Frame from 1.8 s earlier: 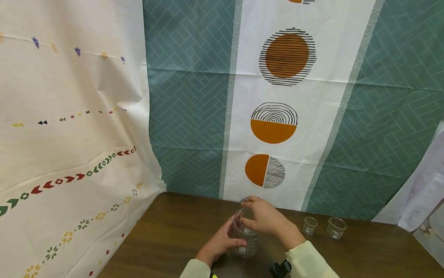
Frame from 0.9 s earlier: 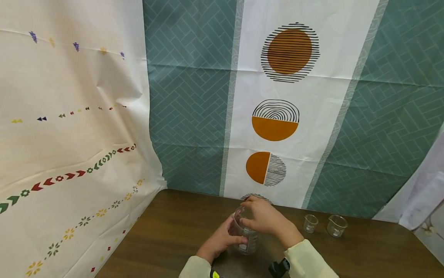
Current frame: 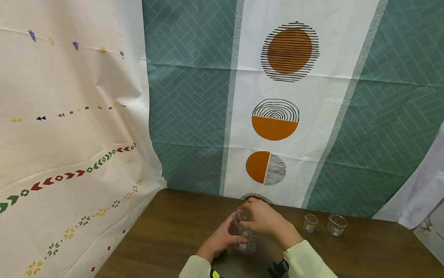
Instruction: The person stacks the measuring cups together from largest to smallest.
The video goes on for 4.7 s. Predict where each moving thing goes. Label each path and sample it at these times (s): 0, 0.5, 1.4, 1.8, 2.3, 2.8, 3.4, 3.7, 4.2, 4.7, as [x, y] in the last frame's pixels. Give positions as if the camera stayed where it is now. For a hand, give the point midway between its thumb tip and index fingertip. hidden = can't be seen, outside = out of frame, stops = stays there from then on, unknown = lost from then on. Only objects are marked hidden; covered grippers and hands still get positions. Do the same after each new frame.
medium clear measuring cup: [246, 223] [246, 224] [246, 226] [246, 227] [245, 228] [246, 230] [245, 232] [246, 233] stops
right hand: [238, 218] [238, 220] [238, 222] [238, 223] [239, 224] [238, 226] stops

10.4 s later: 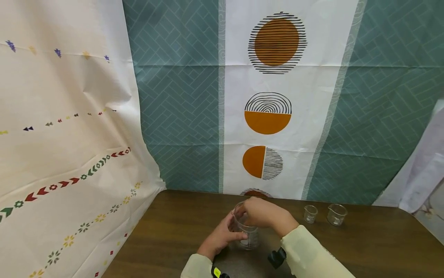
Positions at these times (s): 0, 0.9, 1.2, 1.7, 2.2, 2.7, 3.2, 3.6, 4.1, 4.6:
right hand: [238, 222] [247, 217] [249, 214] [251, 209] [258, 203] [262, 200] [267, 197] [269, 195] [272, 193] [276, 191]

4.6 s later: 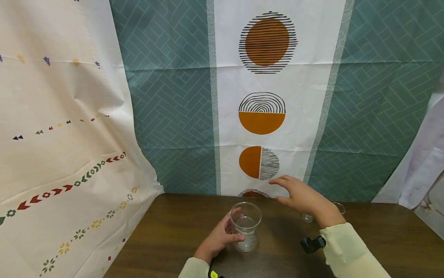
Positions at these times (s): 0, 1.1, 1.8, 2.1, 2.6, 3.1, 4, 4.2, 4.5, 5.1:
right hand: [271, 191] [281, 188] [284, 189] [286, 189] [288, 189] [291, 190] [296, 191] [297, 191] [298, 191] [305, 192]

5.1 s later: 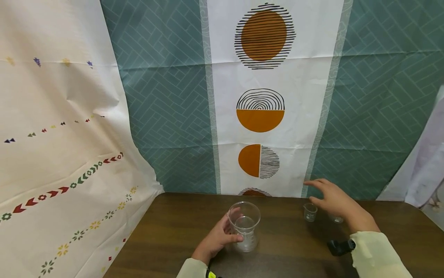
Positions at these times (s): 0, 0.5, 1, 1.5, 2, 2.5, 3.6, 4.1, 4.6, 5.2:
right hand: [305, 191] [312, 194] [319, 196] [322, 200] [326, 202] [328, 203] stops

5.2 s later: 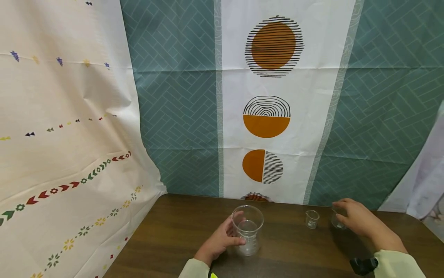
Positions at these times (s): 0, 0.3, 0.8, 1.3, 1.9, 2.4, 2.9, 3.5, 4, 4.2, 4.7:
small clear measuring cup: [339, 218] [339, 218] [336, 216] [332, 215] [328, 213] [324, 211] [317, 209] [311, 208] [306, 208] [305, 209] [301, 210]
right hand: [333, 211] [332, 210] [329, 209] [325, 208] [320, 206] [315, 205] [308, 204] [303, 203] [298, 203] [296, 204] [292, 203]

